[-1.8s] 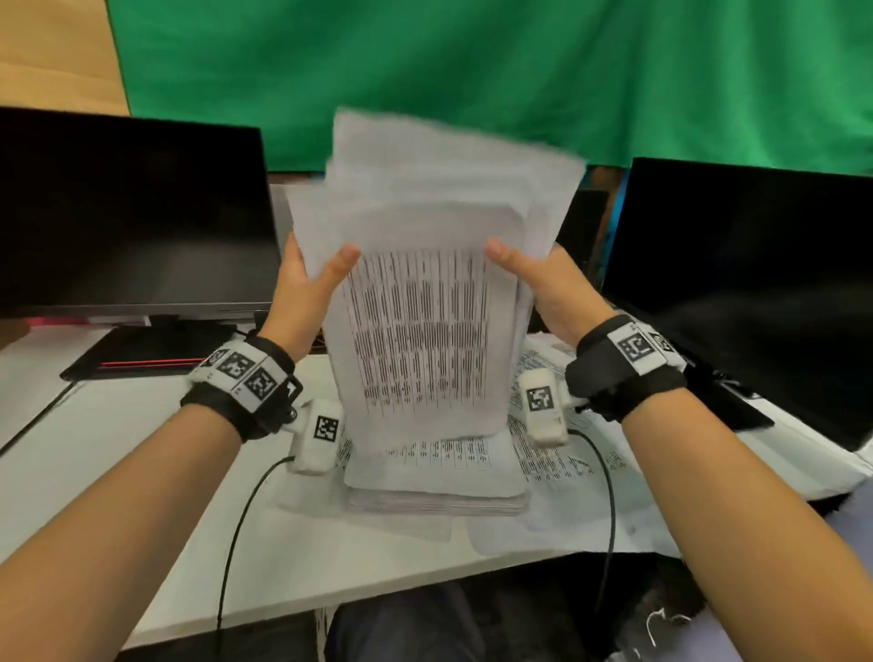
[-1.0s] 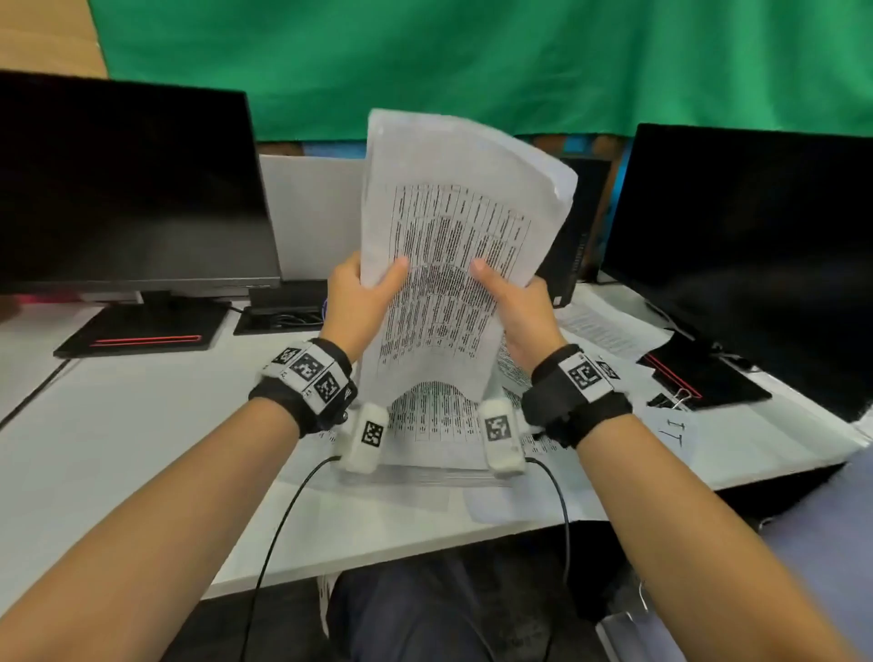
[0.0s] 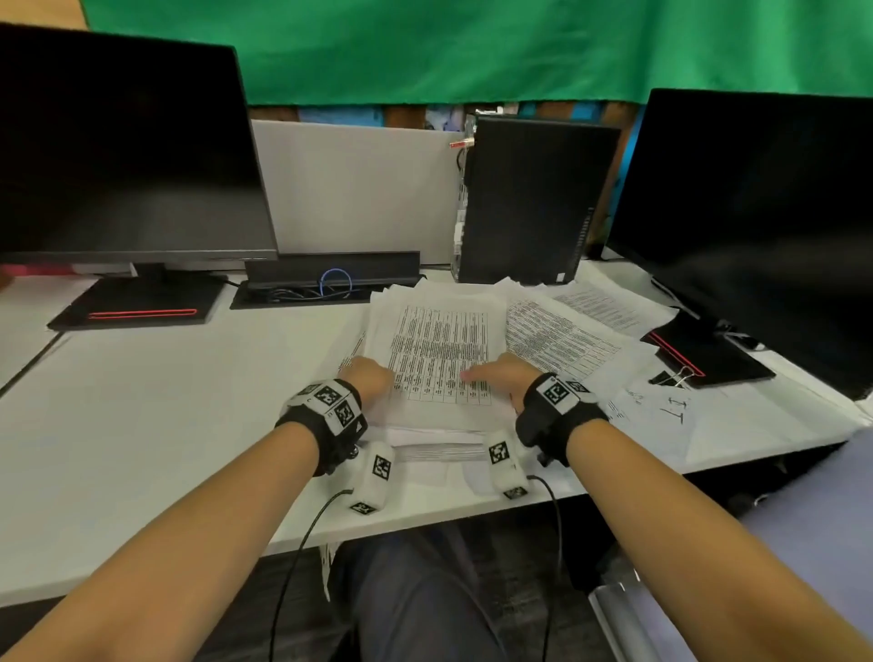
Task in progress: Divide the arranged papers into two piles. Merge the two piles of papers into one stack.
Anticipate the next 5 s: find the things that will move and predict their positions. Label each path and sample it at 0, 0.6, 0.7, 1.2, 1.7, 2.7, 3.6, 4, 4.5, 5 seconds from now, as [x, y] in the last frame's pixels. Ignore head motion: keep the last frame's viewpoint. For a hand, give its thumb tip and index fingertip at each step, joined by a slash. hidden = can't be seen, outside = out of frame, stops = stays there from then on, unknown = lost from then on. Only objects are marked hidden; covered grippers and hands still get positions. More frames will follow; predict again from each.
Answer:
stack of printed papers: [436, 352] [431, 217] [418, 236] [395, 278] [381, 287] [157, 398] [147, 399] stops
stack of printed papers: hidden hidden hidden hidden hidden [377, 382] [392, 380] [391, 394] [397, 384] [391, 370]
left hand: [385, 377]/[370, 376] [343, 280]/[332, 242] [337, 269]/[313, 230] [357, 234]/[325, 197] [349, 353]/[352, 335] [66, 410]/[40, 380] [342, 422]/[354, 408] [343, 418]/[347, 389] [356, 405]/[355, 388] [326, 370]/[346, 362]
right hand: [456, 378]/[479, 370] [455, 279]/[474, 247] [448, 279]/[465, 244] [430, 243]/[443, 225] [396, 358]/[409, 338] [358, 474]/[331, 410] [561, 397]/[546, 368] [441, 363]/[430, 360] [413, 378]/[407, 368] [527, 444]/[518, 399]

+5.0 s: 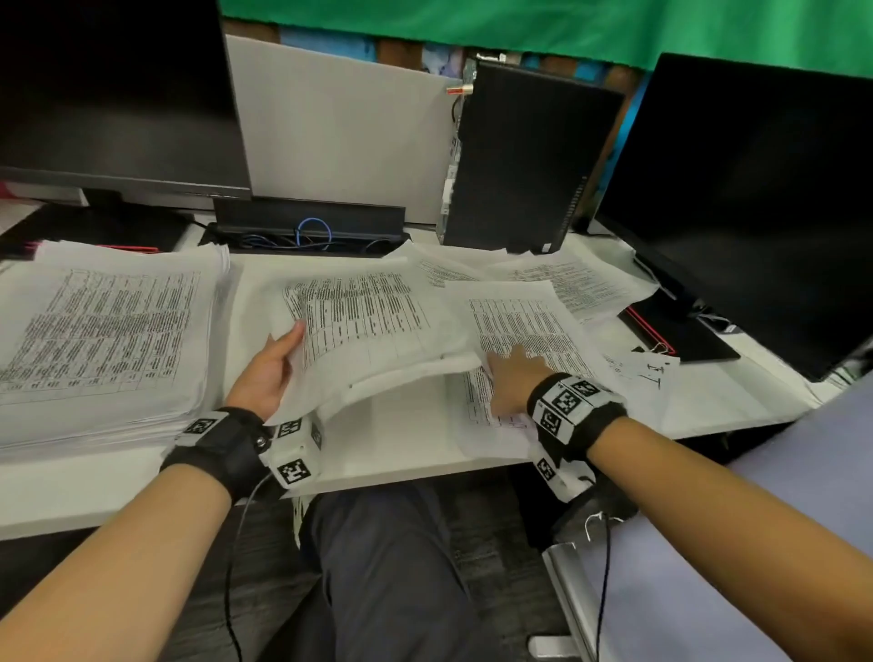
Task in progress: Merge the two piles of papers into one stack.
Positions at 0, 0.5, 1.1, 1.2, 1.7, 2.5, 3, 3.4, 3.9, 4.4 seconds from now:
stack of printed papers: [371, 325] [346, 356] [382, 359] [371, 360] [383, 349] [373, 337] [374, 340] [350, 352] [362, 334] [370, 335]
left hand: [302, 320]/[324, 314] [309, 327]/[321, 325] [302, 356]/[292, 320] [297, 350]/[273, 313] [329, 361]/[310, 318] [307, 357]/[309, 331] [305, 363]/[300, 325] [299, 352]/[298, 318] [315, 354]/[283, 297] [307, 351]/[319, 330]
right hand: [504, 408]/[497, 364] [435, 420]/[459, 392] [441, 264]/[428, 259] [394, 297]/[382, 297] [501, 367]/[499, 324] [478, 406]/[513, 389] [497, 365]/[499, 349] [358, 319]/[358, 332] [505, 328]/[521, 303] [495, 273]/[466, 263]

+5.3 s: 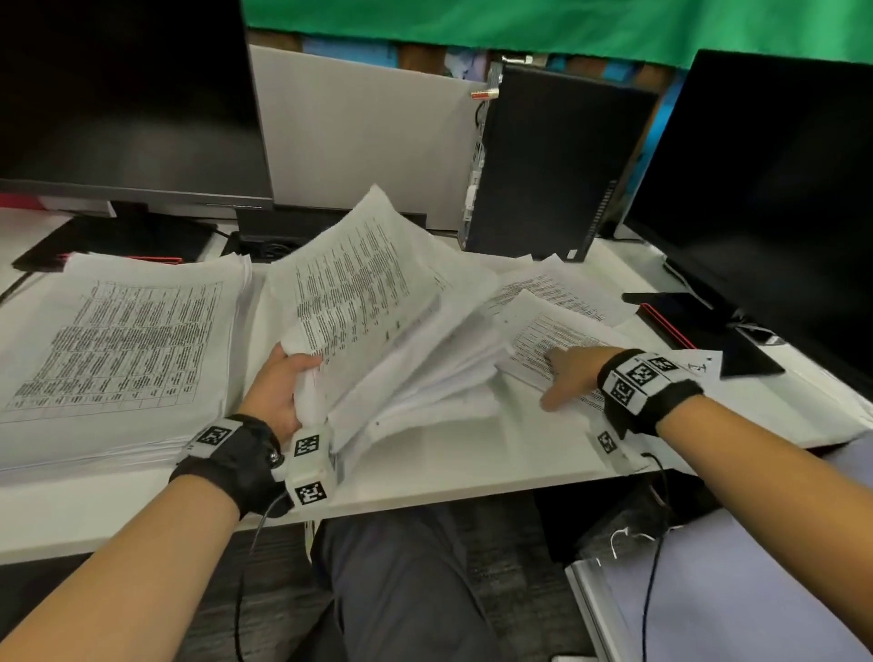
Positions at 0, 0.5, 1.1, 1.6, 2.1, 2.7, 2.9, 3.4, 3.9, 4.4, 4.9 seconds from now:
stack of printed papers: [375, 311] [385, 345] [398, 356] [379, 320] [376, 311] [397, 354] [401, 355] [377, 323] [398, 360] [418, 344] [448, 232]
left hand: [322, 362]/[317, 332] [329, 370]/[339, 348] [337, 363]/[335, 347] [310, 359]/[316, 334] [310, 358]/[318, 333] [322, 367]/[308, 336] [324, 366]/[311, 336] [309, 370]/[304, 343] [316, 330]/[320, 336] [364, 366]/[357, 348] [386, 228]/[381, 184]
right hand: [546, 408]/[551, 361] [518, 218]/[507, 217] [441, 350]/[434, 304] [529, 290]/[524, 287] [543, 356]/[524, 324] [515, 365]/[510, 349] [515, 356]/[513, 349] [524, 340]/[517, 334] [450, 311]/[440, 301] [469, 345]/[502, 331] [502, 241]/[505, 213]

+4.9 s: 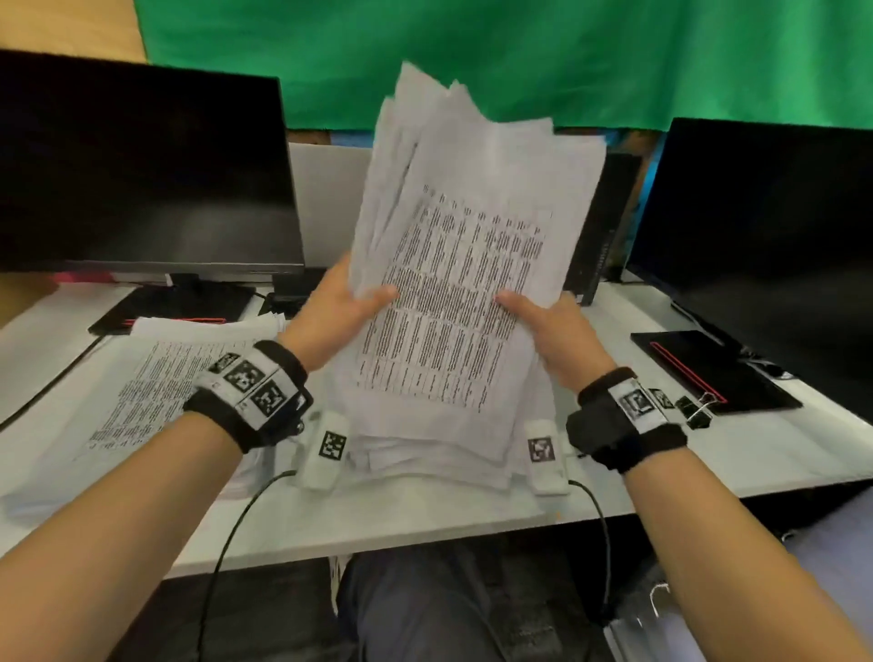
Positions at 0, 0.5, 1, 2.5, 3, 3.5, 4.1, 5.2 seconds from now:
stack of printed papers: [150, 403] [150, 403] [150, 403] [150, 403] [150, 403] [150, 403] [186, 399] [377, 412]
stack of printed papers: [453, 289] [445, 305] [438, 314] [435, 304] [433, 312] [410, 383] [404, 386] hidden
left hand: [400, 289]/[396, 253] [418, 227]/[414, 193] [398, 374]/[388, 373] [394, 300]/[374, 271] [400, 391]/[390, 381] [360, 396]/[362, 420] [113, 367]/[90, 374] [316, 387]/[336, 404]
right hand: [500, 295]/[501, 271] [486, 233]/[495, 205] [468, 360]/[470, 360] [462, 317]/[470, 287] [452, 381]/[453, 374] [440, 395]/[438, 411] [444, 399]/[463, 413] [441, 415]/[451, 400]

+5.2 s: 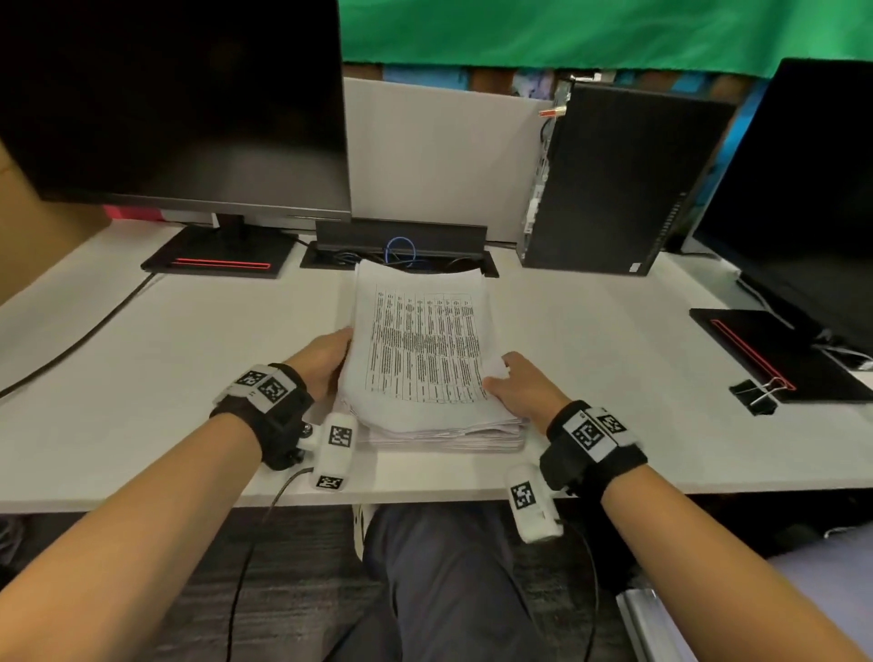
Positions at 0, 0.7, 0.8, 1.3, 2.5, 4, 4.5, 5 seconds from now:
stack of printed papers: [426, 369] [461, 299] [474, 265] [483, 285] [453, 349] [445, 341] [480, 290] [468, 303]
left hand: [363, 339]/[381, 357] [390, 310]/[389, 292] [396, 278]/[393, 255] [395, 212]/[374, 186] [325, 311]/[342, 298] [326, 309]/[327, 288] [373, 229]/[375, 216] [382, 294]/[377, 270]
right hand: [487, 377]/[496, 362] [517, 313]/[496, 330] [515, 297]/[501, 294] [529, 265]/[529, 230] [581, 347]/[561, 331] [570, 322]/[592, 300] [562, 262]/[560, 253] [552, 296]/[540, 293]

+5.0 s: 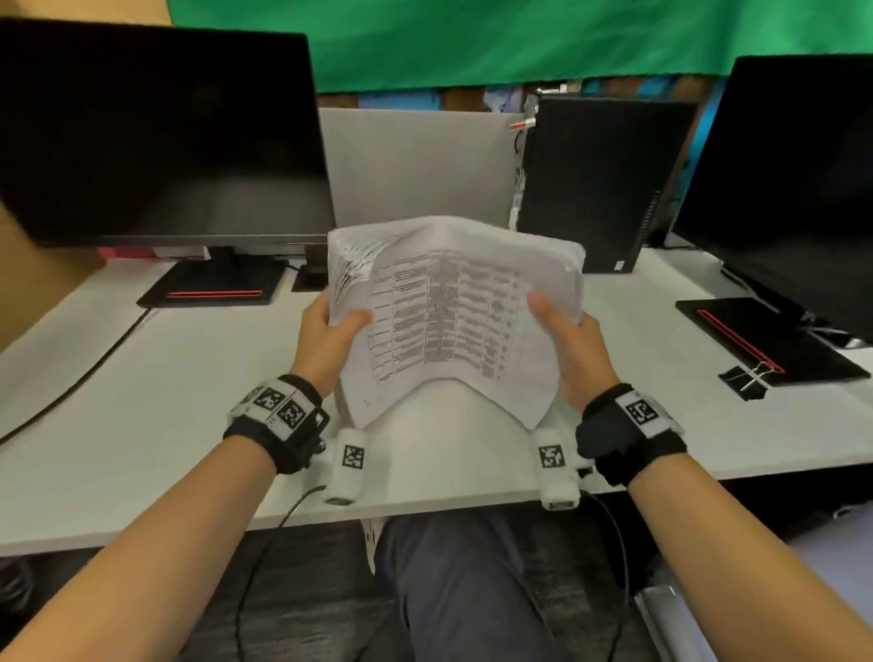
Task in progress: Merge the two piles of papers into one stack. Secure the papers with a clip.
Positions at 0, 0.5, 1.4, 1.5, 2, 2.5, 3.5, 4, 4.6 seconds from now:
stack of printed papers: [447, 314] [452, 324] [441, 384] [446, 381] [446, 377] [503, 424] [498, 435] [504, 436] [497, 440]
black binder clip: [745, 381] [745, 381] [745, 381] [745, 381] [686, 363] [640, 350] [443, 317] [458, 321] [486, 318]
left hand: [368, 311]/[362, 289] [370, 339]/[376, 308] [340, 347]/[344, 376] [331, 344]/[349, 369] [346, 372]/[348, 345] [412, 361]/[432, 337] [449, 313]/[444, 325] [460, 324]/[450, 329] [438, 337]/[435, 335]
right hand: [531, 300]/[521, 298] [528, 342]/[524, 320] [523, 386]/[513, 392] [526, 385]/[515, 390] [623, 339]/[639, 344] [652, 346]/[650, 353] [459, 304]/[446, 307] [462, 286]/[457, 313] [494, 301]/[488, 310]

